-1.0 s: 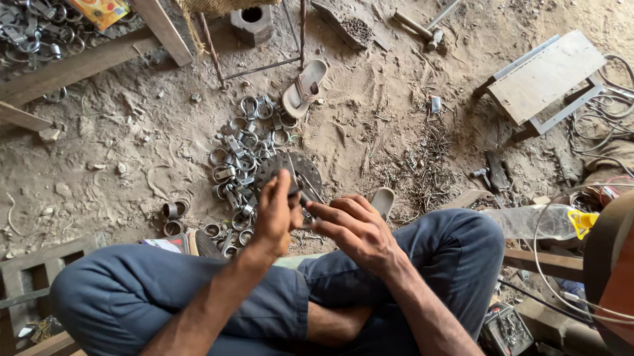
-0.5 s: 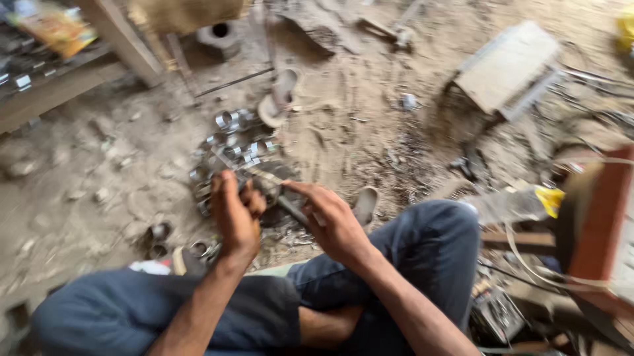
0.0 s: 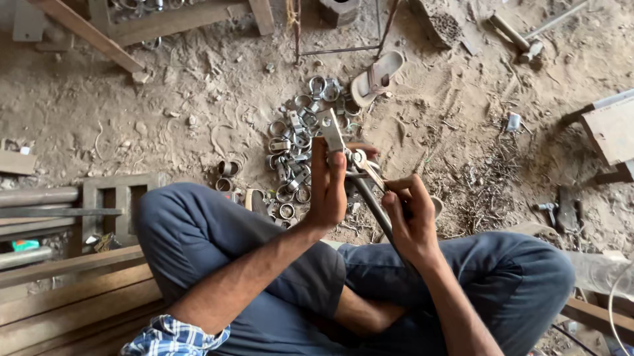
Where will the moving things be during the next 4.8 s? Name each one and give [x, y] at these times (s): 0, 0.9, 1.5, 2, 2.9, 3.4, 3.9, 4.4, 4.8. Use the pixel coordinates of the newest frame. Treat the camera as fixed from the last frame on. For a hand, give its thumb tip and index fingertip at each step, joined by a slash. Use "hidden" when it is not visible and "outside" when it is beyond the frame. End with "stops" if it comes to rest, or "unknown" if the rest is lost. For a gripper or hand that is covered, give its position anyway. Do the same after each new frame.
metal ring clamp with flat bracket and bolt: [339, 153] [351, 161] [337, 204] [373, 199] [363, 167] [340, 149] [353, 158] [338, 157] [369, 177]
small steel open-ended wrench: [377, 179] [374, 183] [387, 212] [416, 198] [385, 195] [385, 185] [415, 180] [419, 165] [426, 197]
left hand: [336, 152]/[349, 146] [338, 138]/[347, 157] [357, 176]/[343, 201] [380, 178]/[371, 194] [366, 162]/[360, 163] [344, 149]/[347, 155] [364, 164]/[360, 157] [354, 160]/[351, 155] [371, 174]/[379, 178]
right hand: [390, 193]/[389, 187] [380, 200]/[376, 175] [395, 228]/[380, 205] [432, 177]/[433, 183] [388, 199]/[385, 177] [391, 200]/[400, 177] [436, 185]/[434, 180] [407, 189]/[405, 176] [387, 192]/[391, 193]

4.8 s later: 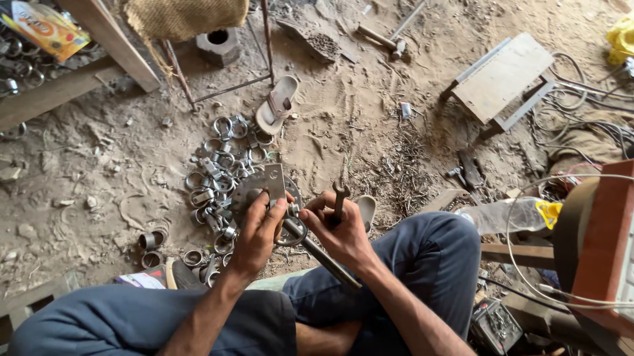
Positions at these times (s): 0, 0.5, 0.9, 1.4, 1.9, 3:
metal ring clamp with flat bracket and bolt: [282, 205] [290, 209] [287, 206] [258, 194] [266, 197] [272, 213]
small steel open-ended wrench: [339, 206] [345, 203] [339, 202] [306, 199] [300, 209] [303, 215]
left hand: [283, 202]/[293, 203] [292, 206]/[296, 194] [287, 202]/[289, 196] [238, 174]/[252, 184] [249, 179]/[262, 189] [263, 190]/[272, 211]
right hand: [303, 214]/[308, 212] [307, 214]/[310, 210] [319, 207]/[321, 196] [319, 204]/[309, 192] [308, 214]/[297, 201] [311, 218]/[321, 194]

